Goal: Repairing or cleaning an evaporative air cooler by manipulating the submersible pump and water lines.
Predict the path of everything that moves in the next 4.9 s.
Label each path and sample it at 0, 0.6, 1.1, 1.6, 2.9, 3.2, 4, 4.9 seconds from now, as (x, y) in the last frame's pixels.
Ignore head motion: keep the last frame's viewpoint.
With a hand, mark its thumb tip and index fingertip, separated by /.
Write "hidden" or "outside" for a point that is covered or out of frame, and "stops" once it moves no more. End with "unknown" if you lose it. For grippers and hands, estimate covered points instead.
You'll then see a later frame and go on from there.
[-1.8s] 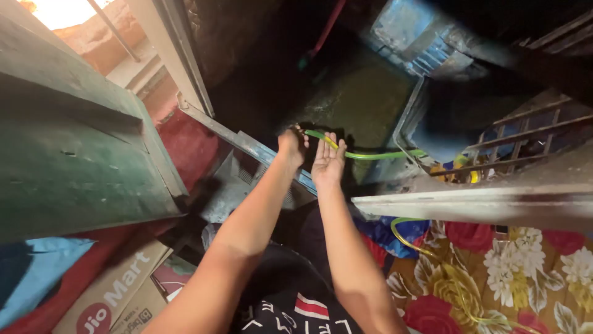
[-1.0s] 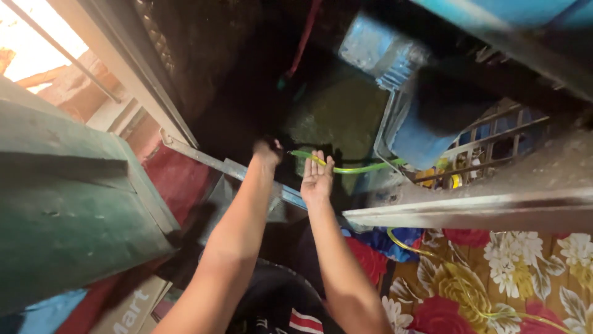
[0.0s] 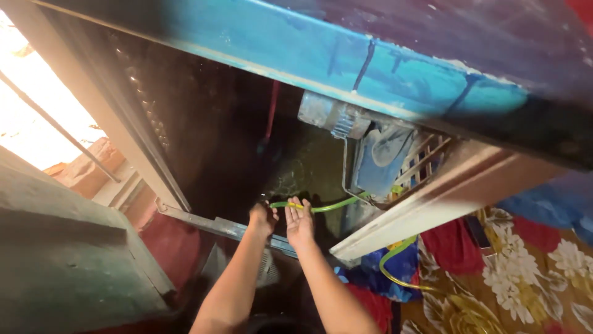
left hand: (265, 202)/(268, 201) (264, 201)/(266, 199) (265, 98)/(272, 90) (262, 196)/(265, 196) (256, 143)/(263, 141) (260, 163)/(263, 163) (260, 204)/(259, 207) (250, 202)/(252, 205)

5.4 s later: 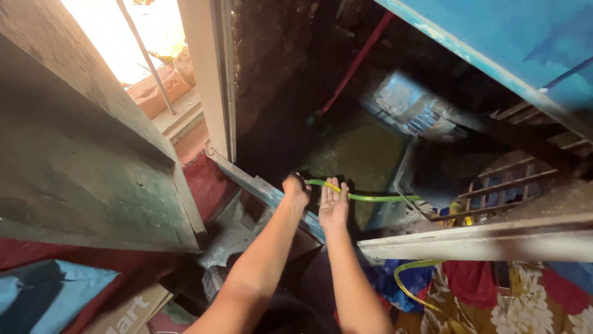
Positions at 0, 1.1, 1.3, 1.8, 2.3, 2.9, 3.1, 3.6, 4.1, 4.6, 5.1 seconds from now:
left hand: (296, 172)/(299, 172) (299, 174)/(301, 175) (294, 173)/(300, 171) (305, 95)/(306, 98) (301, 167)/(303, 170) (295, 174)/(297, 173) (286, 154)/(291, 156) (328, 119)/(328, 113) (300, 170)/(304, 171) (298, 174)/(301, 175) (347, 91)/(345, 75)

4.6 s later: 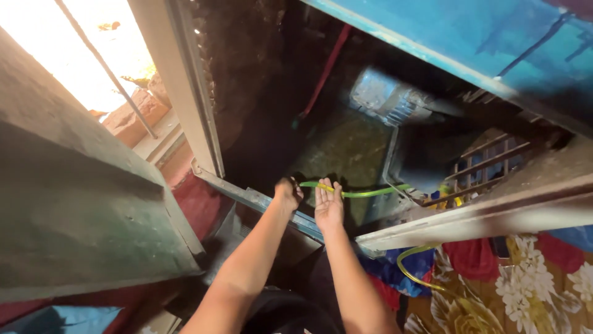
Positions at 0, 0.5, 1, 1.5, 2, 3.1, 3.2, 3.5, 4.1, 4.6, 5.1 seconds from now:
green-yellow water hose: (353, 195) (354, 187) (356, 190) (354, 190) (353, 192) (353, 189) (353, 189) (352, 191) (357, 185) (365, 186) (360, 178)
teal and black submersible pump: (296, 123) (296, 123) (296, 123) (296, 123) (296, 123) (307, 154) (308, 155) (311, 164) (309, 163) (309, 159) (309, 155)
pink pump hose: (327, 70) (327, 70) (327, 70) (327, 70) (327, 70) (333, 84) (332, 85) (325, 92) (315, 106) (314, 116) (318, 117)
left hand: (290, 178)/(293, 178) (323, 90)/(319, 75) (293, 147)/(293, 151) (289, 170)/(291, 170) (298, 159)/(287, 152) (314, 133)/(311, 126) (312, 141)/(310, 133) (305, 152)/(303, 145) (301, 152)/(299, 149) (301, 152)/(299, 148) (301, 156)/(303, 144)
right hand: (342, 187)/(334, 180) (341, 179)/(334, 172) (344, 181)/(336, 175) (342, 182)/(335, 175) (342, 184)/(334, 178) (330, 186)/(331, 185) (329, 186)/(330, 186) (321, 189)/(327, 188) (332, 185)/(328, 188) (345, 190)/(344, 191) (343, 184)/(341, 180)

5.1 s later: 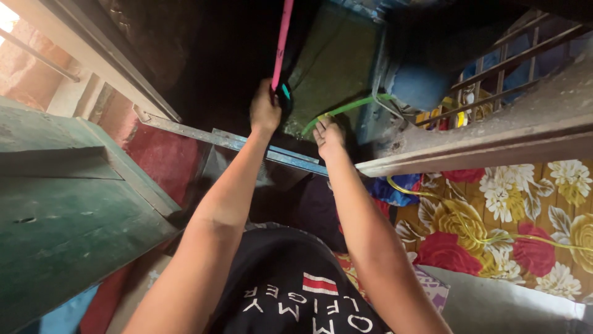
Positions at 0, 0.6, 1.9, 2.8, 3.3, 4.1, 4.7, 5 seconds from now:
green-yellow water hose: (345, 109) (350, 114) (365, 118) stops
teal and black submersible pump: (283, 92) (284, 93) (310, 104) (300, 116) (303, 120) (293, 113) (281, 99) (285, 100)
pink pump hose: (282, 43) (283, 46) (255, 44) (249, 47) (272, 49) (309, 44) (258, 40) (252, 39)
left hand: (274, 95)/(273, 80) (275, 97)/(274, 80) (280, 78)/(278, 72) (283, 106)/(284, 100) (302, 138)/(288, 97) (303, 136)/(275, 88) (252, 90)/(284, 98) (264, 93)/(277, 95)
right hand: (326, 118)/(324, 113) (332, 128)/(331, 126) (333, 102)/(313, 96) (333, 110)/(303, 100) (329, 115)/(305, 110) (312, 108)/(295, 110) (301, 110)/(304, 94) (309, 109)/(313, 97)

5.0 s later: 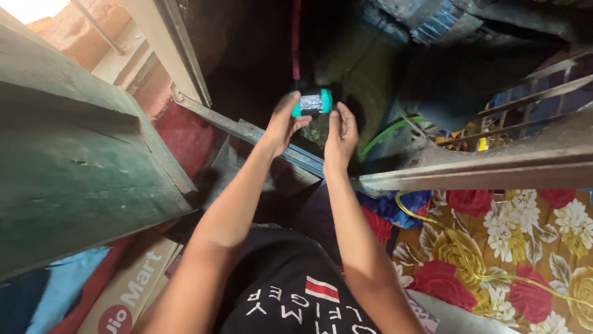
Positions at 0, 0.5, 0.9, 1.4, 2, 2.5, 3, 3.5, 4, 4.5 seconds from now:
left hand: (295, 92)/(304, 97) (311, 106)/(301, 90) (312, 109)/(302, 89) (311, 105)/(299, 88) (311, 107)/(299, 89) (312, 108)/(301, 91) (306, 103)/(295, 88) (306, 102)/(297, 88) (305, 103)/(297, 89) (303, 98)/(294, 87)
right hand: (333, 114)/(339, 104) (329, 109)/(334, 103) (332, 106)/(337, 104) (325, 105)/(334, 100) (333, 105)/(336, 101) (328, 110)/(335, 101) (327, 108)/(331, 100) (328, 108)/(331, 100) (334, 102)/(335, 100) (330, 111)/(333, 110)

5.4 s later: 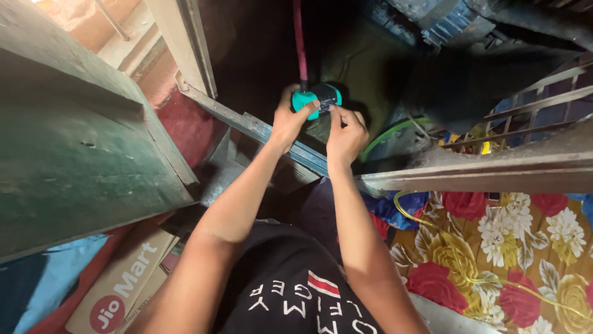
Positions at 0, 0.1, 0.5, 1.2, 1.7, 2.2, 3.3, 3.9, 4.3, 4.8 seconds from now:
teal and black submersible pump: (317, 100) (314, 99) (321, 104) (321, 113) (318, 112) (319, 109) (329, 110) (317, 107) (325, 112) (329, 120)
pink pump hose: (299, 41) (297, 40) (295, 41) (286, 44) (287, 46) (287, 48) (300, 7) outside (291, 4) (311, 51)
left hand: (314, 103)/(300, 85) (314, 103)/(300, 85) (316, 109)/(312, 94) (314, 116)/(311, 104) (309, 110)/(309, 104) (317, 113)/(309, 99) (324, 118)/(300, 117) (316, 112)/(312, 99) (305, 117)/(313, 112) (323, 117)/(319, 106)
right hand: (333, 107)/(335, 107) (334, 106)/(336, 106) (334, 112)/(338, 110) (340, 118)/(343, 116) (340, 114)/(343, 109) (337, 115)/(339, 114) (238, 116)/(239, 118) (114, 74)/(137, 77) (253, 117)/(251, 111) (331, 124)/(350, 106)

